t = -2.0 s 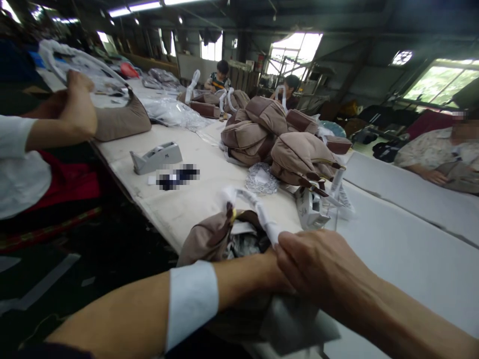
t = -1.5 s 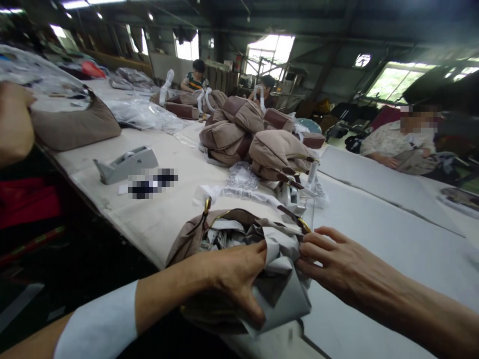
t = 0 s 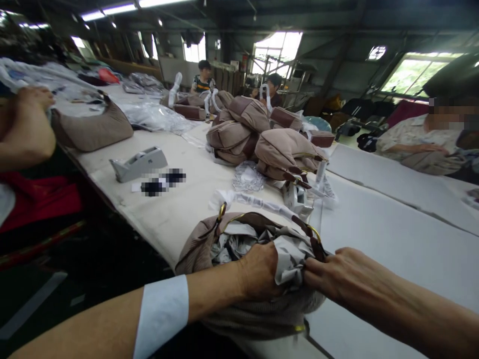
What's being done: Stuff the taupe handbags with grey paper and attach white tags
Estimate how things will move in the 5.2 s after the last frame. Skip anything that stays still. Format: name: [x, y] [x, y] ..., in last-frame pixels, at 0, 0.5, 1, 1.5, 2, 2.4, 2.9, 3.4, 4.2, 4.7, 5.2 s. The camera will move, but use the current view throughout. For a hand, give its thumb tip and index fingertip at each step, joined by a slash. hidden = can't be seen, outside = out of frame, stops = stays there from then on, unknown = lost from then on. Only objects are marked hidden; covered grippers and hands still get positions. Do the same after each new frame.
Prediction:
taupe corduroy handbag with white-wrapped strap: [251, 279] [251, 286] [264, 291] [258, 278] [264, 277] [264, 279] [259, 290] [265, 295] [253, 274] [258, 277] [258, 270]
crumpled grey stuffing paper: [284, 259] [273, 267] [283, 278] [272, 264] [271, 257] [269, 263] [271, 269] [279, 282] [264, 260] [271, 261] [254, 239]
left hand: [295, 282]/[302, 265] [252, 290]/[266, 258] [243, 265]/[246, 270] [236, 260]/[239, 252] [225, 275]/[230, 259] [216, 251]/[212, 256] [214, 293]/[217, 280] [232, 292]/[238, 285] [212, 266]/[208, 270] [218, 288]/[223, 275] [311, 284]/[312, 242]
right hand: [317, 275]/[314, 287] [298, 303]/[306, 307] [318, 326]/[326, 335] [298, 304]/[290, 294] [309, 302]/[311, 304] [318, 311]/[325, 320] [322, 297]/[324, 298] [329, 316]/[319, 309] [322, 283]/[314, 282] [332, 295]/[319, 294] [329, 259]/[329, 242]

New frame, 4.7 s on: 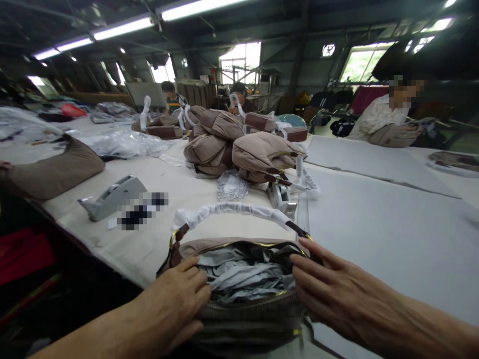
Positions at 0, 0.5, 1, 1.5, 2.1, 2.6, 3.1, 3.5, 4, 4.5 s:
taupe corduroy handbag with white-wrapped strap: [243, 294] [244, 285] [246, 287] [241, 291] [241, 302] [239, 301] [243, 291] [240, 290] [235, 296] [230, 300]
crumpled grey stuffing paper: [247, 276] [223, 258] [212, 263] [215, 273] stops
left hand: [204, 318]/[209, 301] [297, 287]/[293, 242] [310, 304]/[308, 257] [306, 289]/[303, 272] [312, 278]/[319, 269] [317, 287]/[316, 286] [313, 271]/[299, 271] [301, 275]/[306, 282] [267, 277]/[268, 279] [260, 279]/[259, 286]
right hand: [314, 295]/[302, 297] [308, 257]/[307, 239] [314, 275]/[307, 249] [315, 274]/[311, 255] [317, 281]/[313, 260] [319, 291]/[315, 264] [312, 282]/[307, 261] [307, 282]/[307, 261] [300, 275]/[304, 263] [286, 282]/[279, 276]

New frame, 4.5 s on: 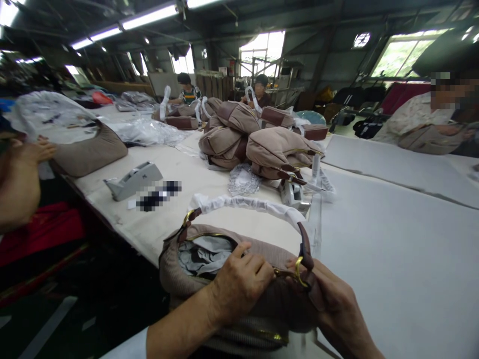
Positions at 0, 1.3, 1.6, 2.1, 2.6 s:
taupe corduroy handbag with white-wrapped strap: [238, 289] [242, 293] [238, 283] [241, 275] [272, 243]
left hand: [269, 274]/[267, 280] [207, 250]/[207, 252] [198, 233]/[196, 235] [176, 209]/[175, 215] [194, 266]/[208, 257]
right hand: [296, 280]/[289, 274] [309, 294]/[298, 285] [300, 298]/[292, 283] [311, 291]/[300, 269] [312, 278]/[297, 257]

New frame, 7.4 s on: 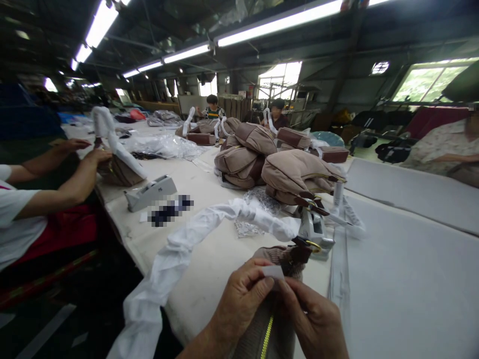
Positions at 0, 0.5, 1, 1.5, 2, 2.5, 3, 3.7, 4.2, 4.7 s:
taupe corduroy handbag with white-wrapped strap: [269, 319] [266, 315] [263, 315] [265, 314] [271, 311] [270, 313] [272, 312] [273, 308] [280, 308] [281, 312]
small white paper tag: [272, 272] [273, 287] [260, 280] [275, 273] [283, 265] [275, 268] [275, 268] [273, 266] [281, 269] [285, 272]
left hand: [277, 280]/[284, 278] [274, 287]/[276, 291] [256, 285]/[261, 291] [276, 275]/[275, 276] [286, 258]/[284, 267] [284, 272]/[283, 259] [282, 269]/[284, 260] [272, 267]/[280, 267] [280, 271]/[288, 275] [291, 269]/[285, 279]
right hand: [287, 290]/[278, 283] [299, 272]/[280, 261] [297, 271]/[282, 261] [297, 275]/[283, 261] [304, 274]/[297, 262] [294, 265]/[284, 266] [292, 264]/[283, 267] [291, 262]/[283, 264] [302, 276]/[291, 262] [299, 277]/[288, 265]

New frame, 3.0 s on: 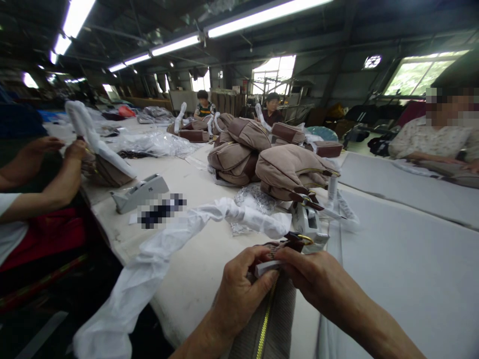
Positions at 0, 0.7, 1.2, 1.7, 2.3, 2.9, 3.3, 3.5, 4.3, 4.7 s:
taupe corduroy handbag with white-wrapped strap: [263, 314] [264, 309] [272, 309] [273, 313] [276, 295] [275, 295] [275, 300] [270, 300] [258, 312] [262, 314]
small white paper tag: [267, 267] [265, 265] [273, 268] [277, 271] [279, 269] [279, 270] [282, 271] [281, 271] [277, 276] [287, 280]
piece of clear tape: hidden hidden hidden hidden hidden hidden [318, 247] [318, 252] [286, 270] hidden
left hand: [274, 268]/[276, 258] [264, 266]/[272, 266] [272, 270]/[281, 274] [283, 267]/[278, 278] [284, 270]/[273, 280] [282, 268]/[272, 279] [284, 271]/[275, 283] [282, 271]/[275, 281] [280, 278]/[281, 287] [287, 280]/[281, 291]
right hand: [285, 262]/[275, 265] [283, 261]/[276, 263] [295, 274]/[284, 260] [292, 275]/[281, 263] [339, 229]/[335, 231] [324, 224]/[324, 228] [322, 242]/[322, 248] [321, 246]/[323, 256] [283, 273]/[293, 296] [285, 286]/[287, 299]

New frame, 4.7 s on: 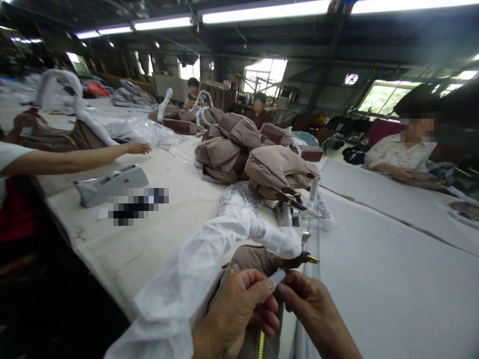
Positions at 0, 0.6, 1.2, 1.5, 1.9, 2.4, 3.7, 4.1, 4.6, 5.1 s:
taupe corduroy handbag with white-wrapped strap: [251, 314] [251, 318] [255, 322] [255, 322] [228, 326] [262, 295] [260, 275] [268, 288] [262, 290] [271, 310]
small white paper tag: [276, 278] [278, 286] [278, 288] [276, 286] [291, 289] hidden hidden hidden hidden hidden
small white paper tag: hidden hidden hidden hidden hidden hidden [272, 210] [253, 252] [228, 263] [227, 274]
left hand: [277, 279]/[269, 289] [281, 285]/[274, 303] [277, 293]/[272, 304] [277, 288]/[273, 303] [286, 300]/[281, 320] [229, 266]/[241, 268] [229, 265]/[241, 268] [243, 267]/[247, 261] [222, 263]/[233, 259] [221, 276]/[232, 276]
right hand: [274, 284]/[275, 296] [272, 278]/[264, 283] [284, 282]/[289, 320] [295, 272]/[274, 293] [284, 288]/[281, 299] unknown

